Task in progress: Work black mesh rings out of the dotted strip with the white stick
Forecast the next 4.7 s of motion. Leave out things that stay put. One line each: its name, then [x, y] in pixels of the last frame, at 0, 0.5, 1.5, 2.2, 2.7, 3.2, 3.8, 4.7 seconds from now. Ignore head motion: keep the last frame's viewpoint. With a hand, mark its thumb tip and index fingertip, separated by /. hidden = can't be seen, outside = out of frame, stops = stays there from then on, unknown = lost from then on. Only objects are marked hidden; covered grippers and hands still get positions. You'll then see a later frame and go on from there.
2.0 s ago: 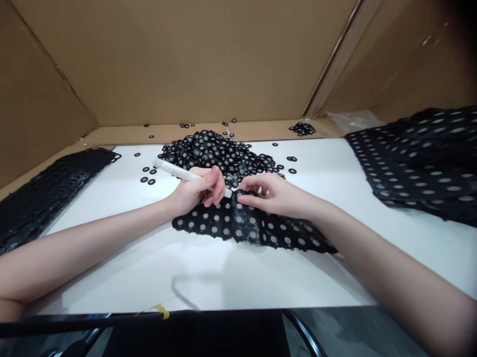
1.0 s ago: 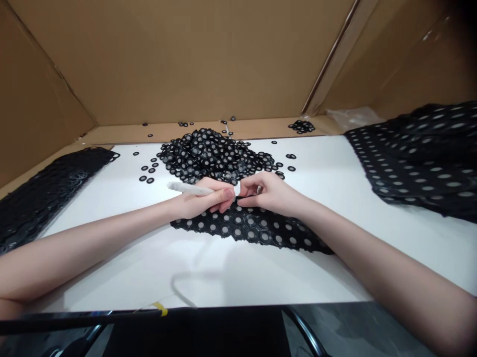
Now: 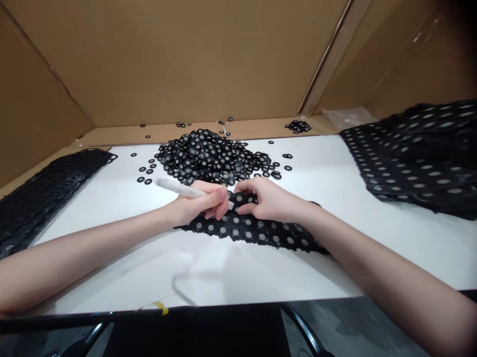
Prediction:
white stick: [193, 193] [200, 197] [190, 202] [194, 205] [184, 212] [188, 216] [190, 195] [200, 186]
black dotted strip: [250, 224] [251, 223] [254, 222] [255, 222] [252, 220] [254, 220] [264, 220] [257, 220]
left hand: [230, 189]/[216, 216] [238, 199]/[214, 222] [230, 202]/[211, 231] [237, 211]/[211, 235] [225, 209]/[214, 237] [233, 218]/[212, 248] [227, 198]/[204, 232] [231, 185]/[222, 206]
right hand: [240, 209]/[240, 205] [240, 211]/[238, 206] [236, 226]/[239, 204] [236, 226]/[239, 204] [237, 238]/[224, 188] [238, 238]/[220, 191] [247, 237]/[228, 195] [240, 199]/[248, 199]

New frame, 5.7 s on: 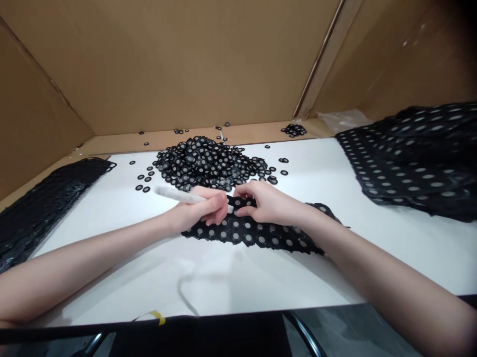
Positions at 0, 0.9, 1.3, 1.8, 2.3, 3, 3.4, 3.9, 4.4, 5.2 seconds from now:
white stick: [193, 199] [196, 206] [188, 200] [189, 216] [191, 215] [184, 221] [185, 230] [191, 229] [185, 191] [194, 199]
left hand: [226, 193]/[215, 220] [234, 205]/[215, 227] [221, 193]/[210, 221] [229, 216]/[214, 242] [232, 217]/[207, 242] [223, 221]/[205, 253] [229, 233]/[214, 261] [235, 236]/[208, 264] [214, 181]/[205, 216] [225, 195]/[219, 219]
right hand: [238, 212]/[240, 208] [241, 213]/[242, 210] [235, 229]/[229, 205] [236, 230]/[221, 195] [238, 231]/[220, 198] [238, 248]/[218, 198] [238, 247]/[218, 200] [239, 250]/[224, 220] [240, 231]/[235, 206] [235, 212]/[243, 208]

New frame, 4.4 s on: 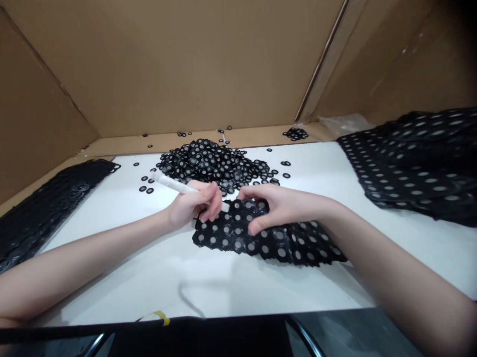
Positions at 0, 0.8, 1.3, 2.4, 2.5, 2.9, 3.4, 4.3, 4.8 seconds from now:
white stick: [189, 191] [198, 200] [203, 203] [199, 206] [197, 206] [186, 212] [194, 223] [194, 230] [192, 231]
left hand: [218, 182]/[209, 216] [229, 196]/[222, 220] [236, 203]/[216, 224] [235, 210]/[212, 232] [234, 211]/[213, 233] [222, 211]/[210, 240] [232, 222]/[219, 251] [234, 230]/[216, 253] [234, 235]/[217, 258]
right hand: [244, 232]/[238, 208] [238, 214]/[246, 210] [238, 213]/[246, 210] [240, 226]/[249, 215] [239, 227]/[246, 216] [239, 241]/[256, 220] [243, 246]/[260, 218] [241, 248]/[259, 221] [244, 249]/[257, 227]

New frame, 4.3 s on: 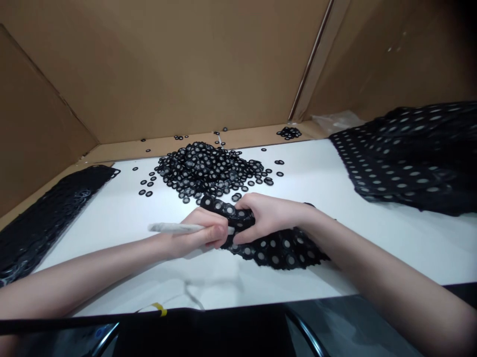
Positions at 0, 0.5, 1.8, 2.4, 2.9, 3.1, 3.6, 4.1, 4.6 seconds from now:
white stick: [191, 229] [189, 230] [185, 198] [183, 199] [186, 202] [186, 200] [188, 206] [180, 208] [182, 205]
left hand: [228, 227]/[213, 250] [227, 232]/[213, 255] [209, 193]/[188, 225] [211, 192]/[205, 218] [217, 197]/[204, 221] [218, 197]/[200, 221] [220, 203]/[201, 224] [210, 205]/[199, 231] [216, 203]/[199, 229]
right hand: [237, 245]/[253, 219] [240, 245]/[251, 224] [239, 249]/[248, 221] [226, 212]/[229, 209] [227, 212]/[230, 211] [228, 213]/[229, 213] [228, 213]/[229, 212] [225, 220]/[232, 217] [225, 220]/[239, 214]

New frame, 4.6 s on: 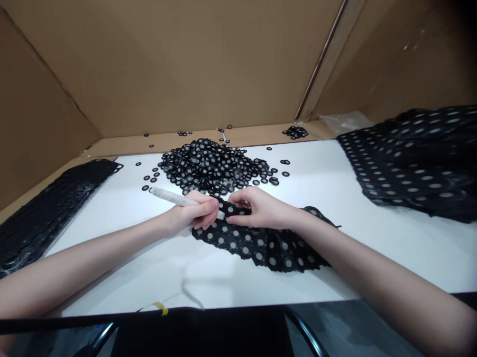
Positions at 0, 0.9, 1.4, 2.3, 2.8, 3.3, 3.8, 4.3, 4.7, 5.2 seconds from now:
white stick: [186, 202] [179, 214] [180, 216] [181, 217] [178, 219] [184, 211] [186, 213] [147, 205] [142, 201] [147, 206]
black dotted strip: [261, 240] [262, 242] [265, 243] [266, 245] [271, 249] [270, 250] [270, 250] [245, 237] [236, 235] [237, 236]
left hand: [221, 202]/[203, 227] [215, 213]/[202, 241] [215, 216]/[203, 244] [216, 217]/[198, 243] [212, 218]/[197, 246] [217, 212]/[192, 236] [218, 216]/[191, 240] [175, 193]/[162, 231] [169, 188]/[164, 219] [176, 196]/[174, 224]
right hand: [229, 219]/[244, 213] [226, 236]/[242, 220] [229, 234]/[243, 222] [226, 237]/[243, 222] [223, 240]/[247, 219] [225, 241]/[246, 221] [225, 242]/[247, 218] [209, 246]/[217, 215] [198, 212]/[198, 213] [201, 213]/[202, 214]

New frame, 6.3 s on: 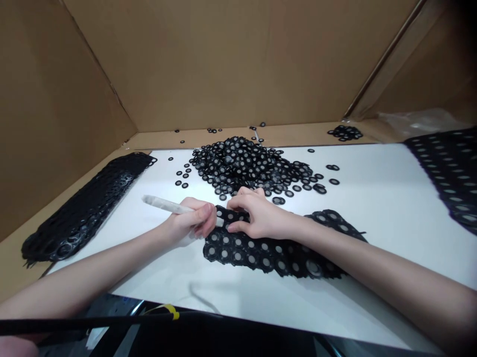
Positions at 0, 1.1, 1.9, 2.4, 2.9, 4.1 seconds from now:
left hand: [216, 206]/[202, 235] [216, 209]/[209, 236] [217, 214]/[195, 239] [212, 207]/[198, 239] [214, 216]/[196, 245] [212, 210]/[194, 239]
right hand: [227, 229]/[234, 220] [224, 237]/[224, 207] [226, 236]/[220, 207] [226, 233]/[220, 206] [222, 245]/[245, 225] [224, 208]/[236, 212]

